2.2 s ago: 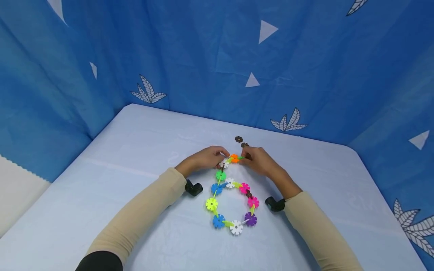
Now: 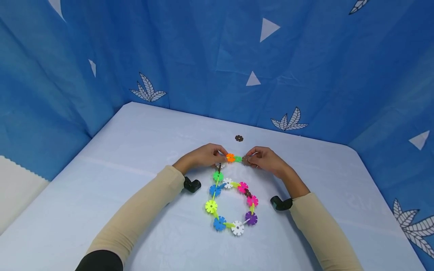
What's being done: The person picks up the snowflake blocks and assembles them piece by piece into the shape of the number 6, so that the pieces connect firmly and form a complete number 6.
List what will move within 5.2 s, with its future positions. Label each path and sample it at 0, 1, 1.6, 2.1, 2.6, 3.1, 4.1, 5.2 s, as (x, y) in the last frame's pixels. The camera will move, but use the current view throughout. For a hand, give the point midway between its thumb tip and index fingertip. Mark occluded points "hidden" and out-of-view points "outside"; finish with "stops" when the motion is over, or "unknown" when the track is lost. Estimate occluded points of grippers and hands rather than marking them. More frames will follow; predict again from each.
dark brown snowflake block: (239, 138) (239, 138) (239, 138) (239, 138) (239, 138) (239, 138) (252, 162) (250, 163)
right hand: (247, 159) (245, 161) (244, 162) (243, 162) (243, 151) (240, 140) (253, 166) (251, 167)

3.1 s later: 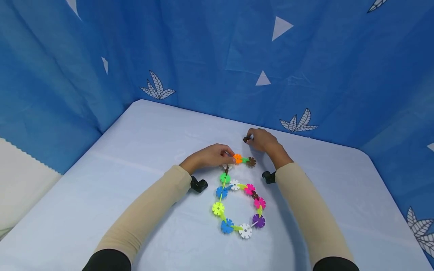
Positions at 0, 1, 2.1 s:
dark brown snowflake block: (247, 139) (260, 163) (258, 164)
right hand: (248, 141) (260, 167) (258, 168)

